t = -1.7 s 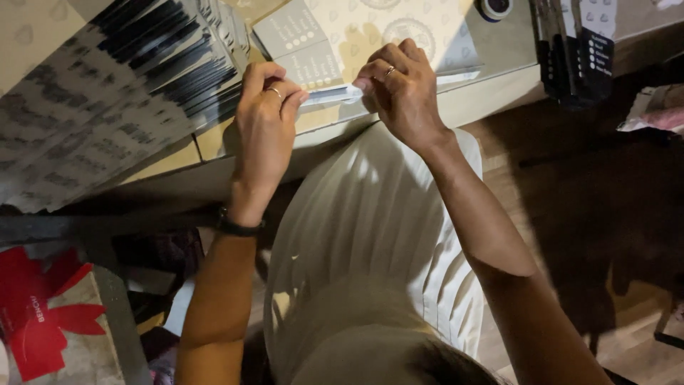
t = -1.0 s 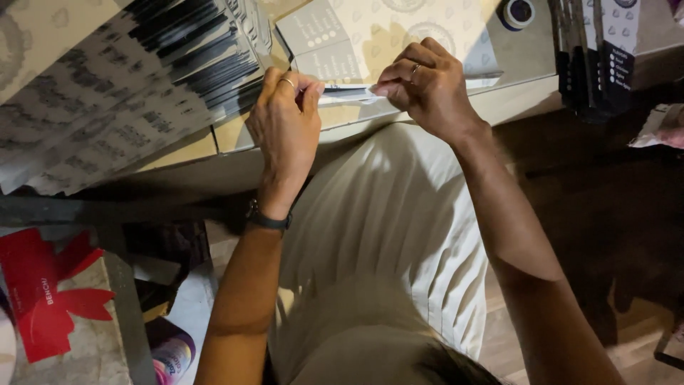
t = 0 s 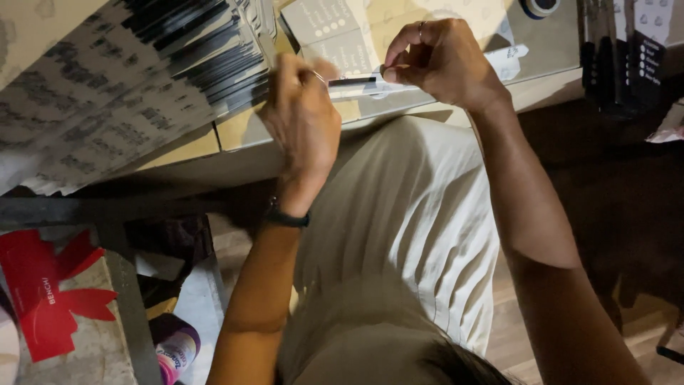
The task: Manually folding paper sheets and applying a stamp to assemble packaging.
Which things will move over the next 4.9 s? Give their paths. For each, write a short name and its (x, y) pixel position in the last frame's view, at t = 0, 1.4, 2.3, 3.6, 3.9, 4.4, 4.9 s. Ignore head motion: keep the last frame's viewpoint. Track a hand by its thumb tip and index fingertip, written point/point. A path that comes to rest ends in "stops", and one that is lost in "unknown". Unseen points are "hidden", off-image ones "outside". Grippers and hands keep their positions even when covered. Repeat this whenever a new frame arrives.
printed shawarma wrapper sheet: (393, 32) (402, 31) (403, 35) (408, 28) (403, 35) (398, 34) (401, 39)
small round white jar with dark center: (540, 4) (540, 4) hidden (556, 26) (515, 78) (499, 80) (472, 88)
left hand: (322, 81)/(331, 78) (393, 143)/(402, 67) (367, 131)/(404, 67) (350, 119)/(404, 64) (337, 111)/(403, 65) (362, 122)/(400, 63) (350, 116)/(398, 65)
right hand: (382, 77)/(389, 69) (427, 67)/(442, 62) (446, 67)/(466, 61) (522, 43)/(525, 11) (477, 68)/(483, 52) (473, 80)/(475, 62) (432, 88)/(439, 71)

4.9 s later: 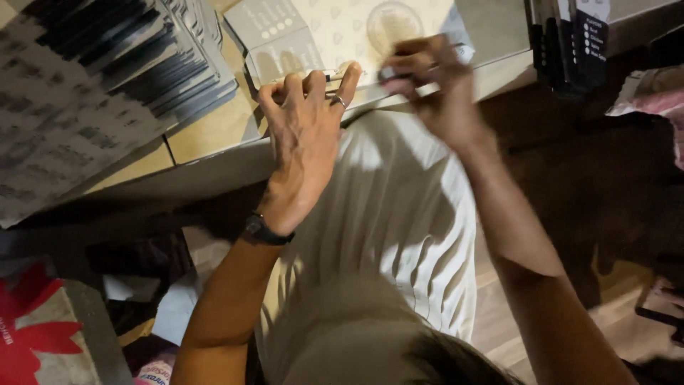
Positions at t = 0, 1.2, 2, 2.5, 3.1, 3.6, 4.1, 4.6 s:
printed shawarma wrapper sheet: (351, 34) (353, 33) (350, 35) (349, 31) (352, 33) (350, 26) (352, 21) (358, 15)
small round white jar with dark center: (425, 79) (306, 73) hidden hidden hidden hidden hidden (227, 110)
left hand: (311, 117)/(351, 61) (288, 81)/(312, 51) (310, 93)/(323, 76) (328, 74)/(320, 45) (236, 116)/(245, 99) (284, 91)/(293, 89) (289, 82)/(284, 84) (336, 99)/(336, 121)
right hand: (386, 82)/(391, 64) (315, 81)/(310, 40) (369, 82)/(360, 72) (368, 82)/(359, 71) (371, 78)/(365, 70) (373, 82)/(366, 72) (361, 76)/(368, 76) (364, 59)/(376, 65)

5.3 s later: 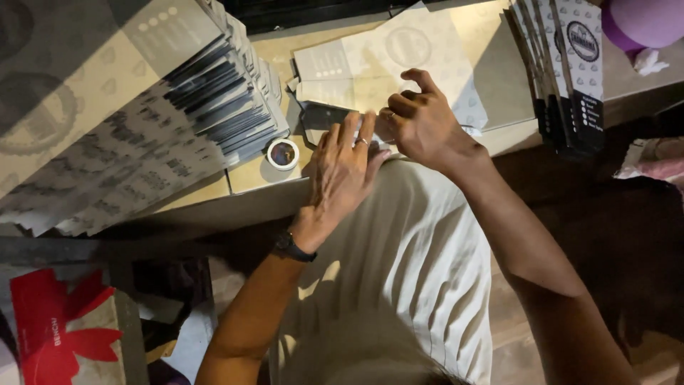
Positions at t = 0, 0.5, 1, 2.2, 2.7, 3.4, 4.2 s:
printed shawarma wrapper sheet: (390, 77) (379, 88) (376, 81) (385, 96) (391, 96) stops
left hand: (389, 151)/(370, 115) (388, 149)/(368, 130) (387, 149)/(367, 128) (338, 113)/(331, 126) (324, 111)/(325, 133) (350, 113)/(347, 112) (368, 117)/(372, 125)
right hand: (400, 114)/(394, 121) (378, 35)/(380, 30) unknown

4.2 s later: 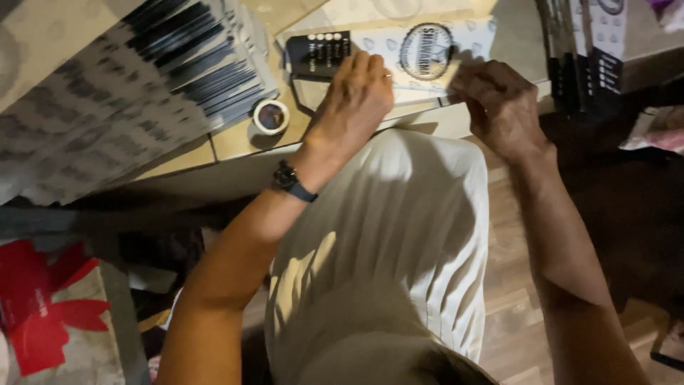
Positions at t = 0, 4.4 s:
small round white jar with dark center: (270, 117) (444, 21)
left hand: (365, 81)/(369, 90) (401, 101)/(405, 83)
right hand: (463, 87)/(452, 85) (406, 41)/(406, 27)

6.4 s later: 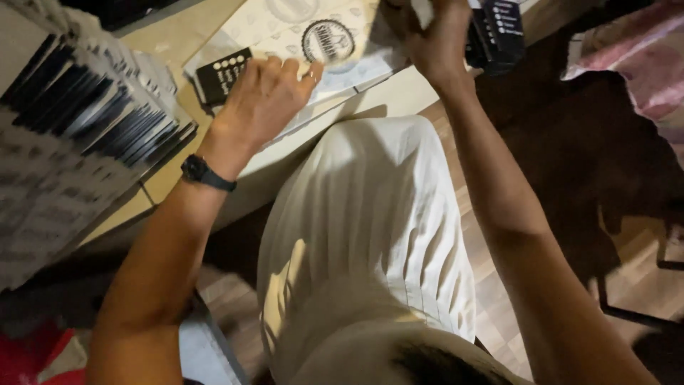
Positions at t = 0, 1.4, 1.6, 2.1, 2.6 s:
printed shawarma wrapper sheet: (294, 53) (480, 11) stops
small round white jar with dark center: (422, 11) (389, 8) (389, 8) hidden hidden
printed shawarma wrapper sheet: (273, 19) (291, 49) stops
left hand: (282, 81)/(315, 55) (307, 91)/(318, 91) (314, 89)/(321, 83) (326, 98)/(323, 77) (329, 97)/(310, 96)
right hand: (412, 16)/outside (394, 45)/(385, 46) (354, 80)/(348, 70) (352, 78)/(348, 67) (357, 69)/(349, 69)

